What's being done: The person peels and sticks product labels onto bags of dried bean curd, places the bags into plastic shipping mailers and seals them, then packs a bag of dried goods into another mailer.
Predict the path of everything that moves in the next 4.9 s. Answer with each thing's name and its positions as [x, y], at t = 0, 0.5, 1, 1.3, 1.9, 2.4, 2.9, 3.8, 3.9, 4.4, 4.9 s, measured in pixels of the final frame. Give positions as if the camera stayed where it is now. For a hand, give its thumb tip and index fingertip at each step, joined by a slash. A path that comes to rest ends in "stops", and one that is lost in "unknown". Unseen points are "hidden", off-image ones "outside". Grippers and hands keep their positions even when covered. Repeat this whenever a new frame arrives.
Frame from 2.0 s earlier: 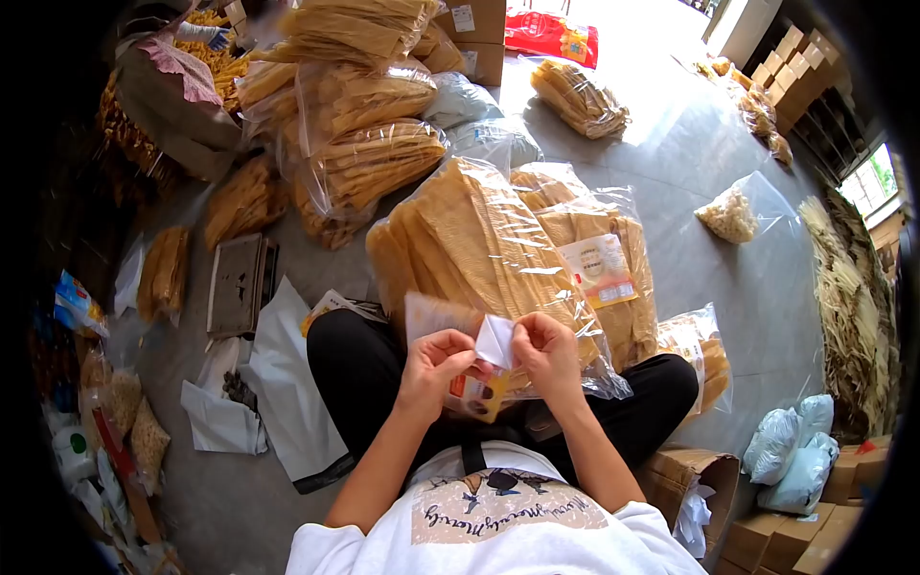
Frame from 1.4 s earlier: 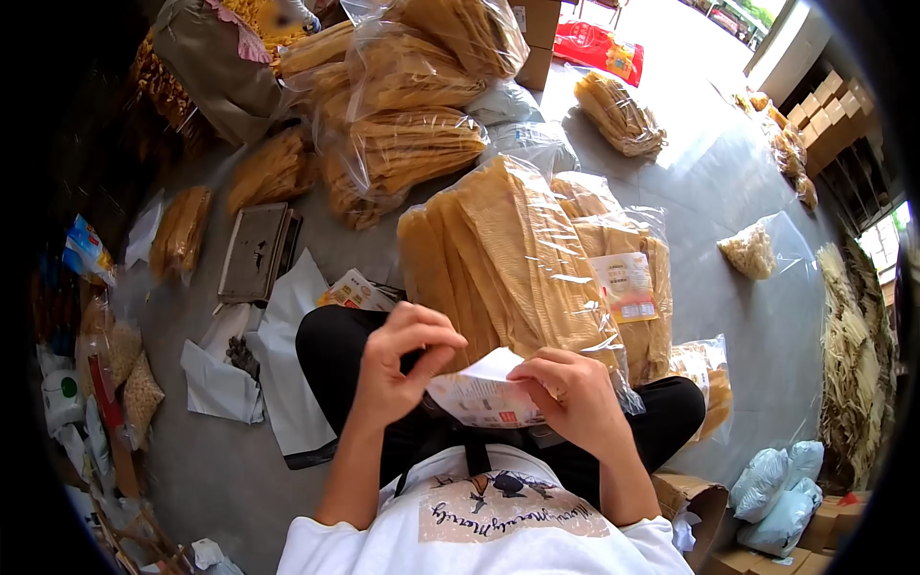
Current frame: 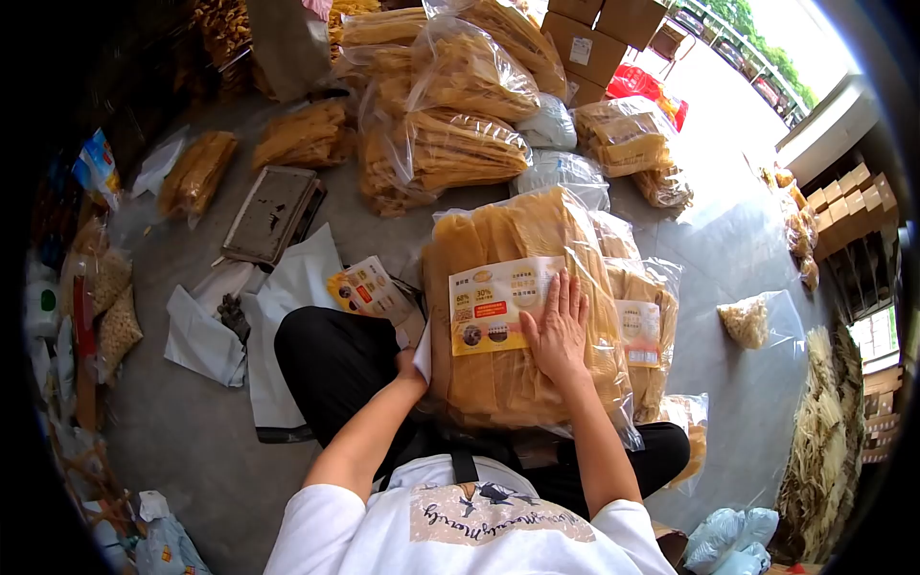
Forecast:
clear bag of dried bean curd sheets: [520, 309] [520, 309] [520, 309] [520, 309] [572, 321] [542, 310] [545, 311] [528, 313] [529, 309] [602, 316] [584, 308]
yellow and white product label: [506, 305] [511, 300] [508, 290] [514, 301] [564, 322] [521, 310] [532, 311] [507, 304] [506, 303] [602, 323] [582, 309]
white label backing paper: [420, 349] [403, 297] [487, 356] [474, 367] [689, 527] outside hidden hidden hidden hidden hidden
left hand: [423, 346]/[426, 331] [355, 312]/[373, 270] [451, 318]/[453, 279] [436, 325]/[440, 278] [592, 410]/[625, 361] [554, 426]/[602, 401] [575, 428]/[617, 385] [484, 350]/[435, 336] [490, 350]/[445, 334] [574, 387]/[576, 371] [473, 259]/[478, 276]
right hand: [524, 311]/[558, 275] [449, 336]/[446, 299] [526, 288]/[549, 253] [539, 326]/[565, 289] [701, 534]/[704, 527] [620, 547]/[606, 546] [652, 550]/[657, 547] [585, 426]/[627, 403] [606, 405]/[614, 390] [741, 293]/[733, 289] [686, 318]/[704, 305]

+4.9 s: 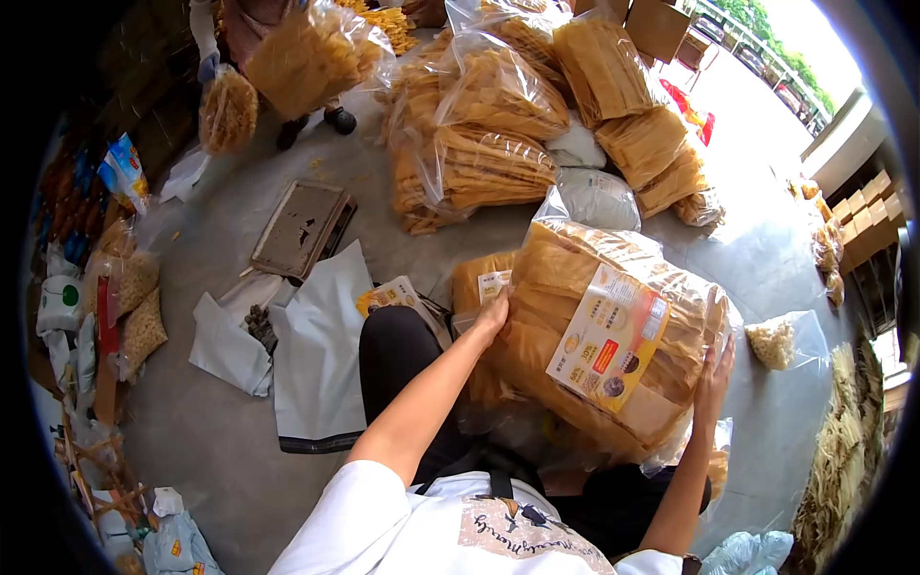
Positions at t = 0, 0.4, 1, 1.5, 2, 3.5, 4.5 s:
clear bag of dried bean curd sheets: [611, 333] [611, 341] [600, 339] [613, 346] [619, 339] [616, 331] [638, 450]
yellow and white product label: [608, 338] [633, 345] [633, 323] [643, 322] [635, 304] [628, 294] hidden
gray plastic shipping mailer: [319, 349] [319, 349] [319, 349] [319, 349] [319, 349] [316, 343] [512, 253]
left hand: [501, 283]/[505, 300] [518, 315]/[533, 335] [497, 325]/[523, 337] [532, 352]/[565, 368] [381, 311]/[384, 307] [359, 374]/[361, 379] [486, 118]/[500, 114]
right hand: [711, 348]/[730, 334] [691, 391]/[713, 386] [706, 340]/[717, 331] [544, 455]/[561, 437] [610, 451]/[610, 448] [627, 440]/[620, 452] [672, 523]/[666, 535]

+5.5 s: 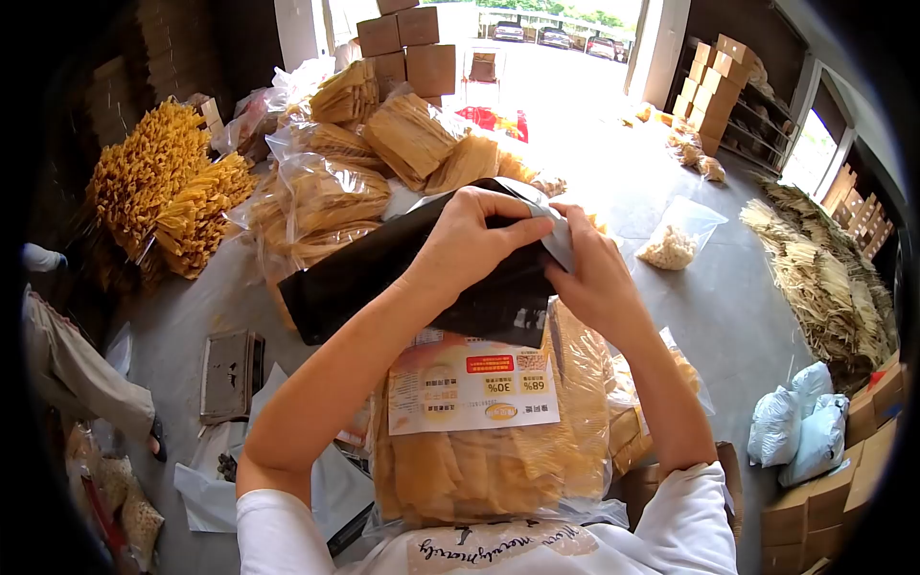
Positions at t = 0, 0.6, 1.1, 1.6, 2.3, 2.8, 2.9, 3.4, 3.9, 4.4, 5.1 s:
clear bag of dried bean curd sheets: [492, 410] [492, 410] [492, 410] [492, 410] [492, 410] [470, 372] [475, 374] [485, 380] [488, 386] [492, 390] [488, 427]
yellow and white product label: [473, 381] [473, 381] [473, 381] [473, 381] [473, 381] [476, 388] [477, 390] [481, 384] [483, 388] [487, 391] [486, 404]
gray plastic shipping mailer: [417, 266] [468, 247] [467, 168] [475, 208] [473, 240] [468, 237] [469, 237] [481, 254] [480, 260] [484, 264] [467, 295]
left hand: [539, 232]/[537, 226] [366, 240]/[367, 222] [313, 161]/[319, 146] [352, 207]/[360, 201] [388, 278]/[388, 273] [368, 258]/[374, 264] [366, 267]/[375, 268] [378, 300]/[368, 309] [394, 322]/[390, 319] [379, 330]/[383, 332] [380, 382]/[381, 372]
right hand: [549, 258]/[557, 209] [653, 221]/[621, 184] [656, 178]/[638, 146] [631, 197]/[626, 182] [573, 266]/[569, 257] [599, 256]/[601, 228] [605, 262]/[607, 232] [594, 286]/[596, 254] [587, 300]/[591, 272] [590, 333]/[585, 329] [598, 387]/[599, 373]

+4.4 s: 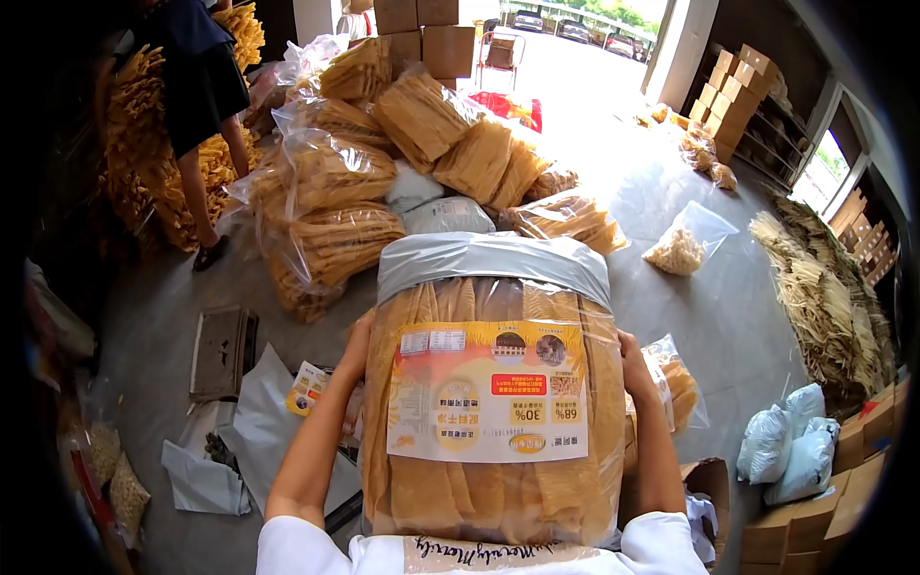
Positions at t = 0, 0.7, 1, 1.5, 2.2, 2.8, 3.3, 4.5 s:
clear bag of dried bean curd sheets: [494, 395] [487, 433] [487, 435] [483, 461] [461, 441] [401, 384] [413, 377] [414, 360]
yellow and white product label: [487, 392] [483, 405] [481, 399] [478, 425] hidden hidden hidden hidden
gray plastic shipping mailer: [496, 260] [481, 294] [485, 292] [485, 308] [464, 405] [421, 321] [447, 348] [442, 357]
left hand: [377, 318]/[382, 321] [376, 375]/[378, 365] [359, 371]/[363, 351] [354, 399]/[352, 397] [362, 519]/[352, 516] [233, 236]/[249, 249] [417, 191]/[415, 185] [497, 181]/[493, 172]
right hand: [599, 340]/[593, 334] [602, 397]/[605, 382] [611, 382]/[610, 358] [611, 396]/[609, 393] [585, 509]/[588, 511] [633, 302]/[618, 269] [524, 464]/[530, 477] [433, 267]/[450, 263]

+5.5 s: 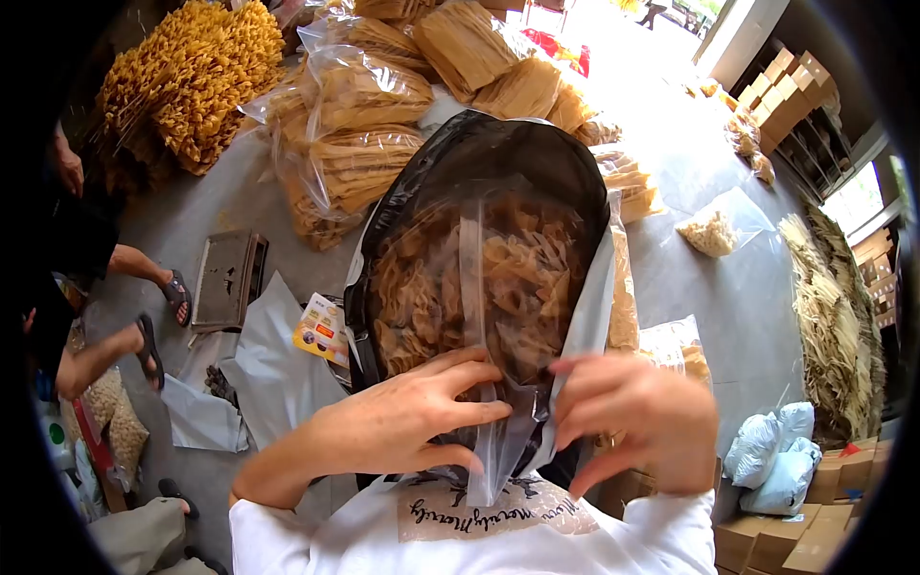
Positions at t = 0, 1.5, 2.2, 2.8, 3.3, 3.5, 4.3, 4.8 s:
clear bag of dried bean curd sheets: [477, 287] [480, 264] [483, 265] [481, 268] [497, 258] [500, 254] [493, 263] [467, 306]
gray plastic shipping mailer: [482, 287] [481, 297] [485, 304] [483, 303] [494, 294] [496, 294] [489, 299] [488, 314]
left hand: [477, 471]/[508, 420] [489, 297]/[486, 290] [489, 313]/[493, 316] [483, 312]/[486, 319] [475, 315]/[463, 317] [475, 313]/[461, 315] [477, 323]/[479, 291] [411, 191]/[397, 151]
right hand: [579, 490]/[571, 445] [483, 344]/[510, 290] [504, 327]/[508, 321] [502, 320]/[510, 326] [502, 322]/[519, 325] [502, 330]/[512, 319] [517, 328]/[517, 311] [515, 324]/[516, 292]

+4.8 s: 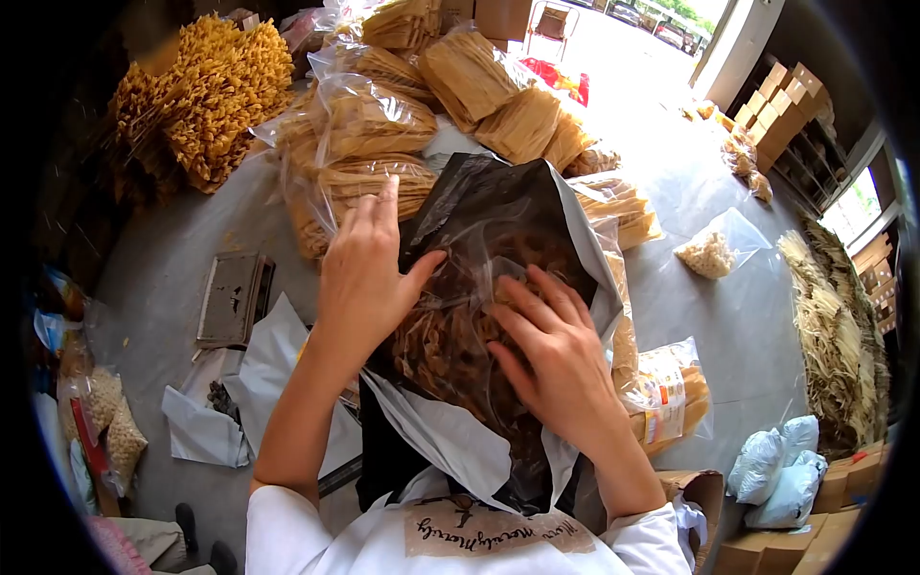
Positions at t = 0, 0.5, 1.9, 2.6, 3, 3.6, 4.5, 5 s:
clear bag of dried bean curd sheets: [467, 323] [467, 335] [484, 363] [486, 381] [491, 367] hidden hidden hidden
gray plastic shipping mailer: [486, 331] [486, 335] [488, 362] [491, 374] [484, 368] [474, 311] [463, 312] [495, 336]
left hand: [417, 217]/[405, 181] [422, 212]/[426, 201] [361, 316]/[352, 291] [348, 316]/[331, 319] [384, 326]/[356, 329] [502, 281]/[497, 301] [550, 324]/[529, 334] [547, 323]/[516, 343]
right hand: [511, 340]/[512, 311] [498, 349]/[495, 311] [601, 358]/[640, 306] [638, 359]/[640, 349] [607, 370]/[622, 318] [510, 292]/[525, 242] [458, 365]/[451, 312] [588, 373]/[575, 315]

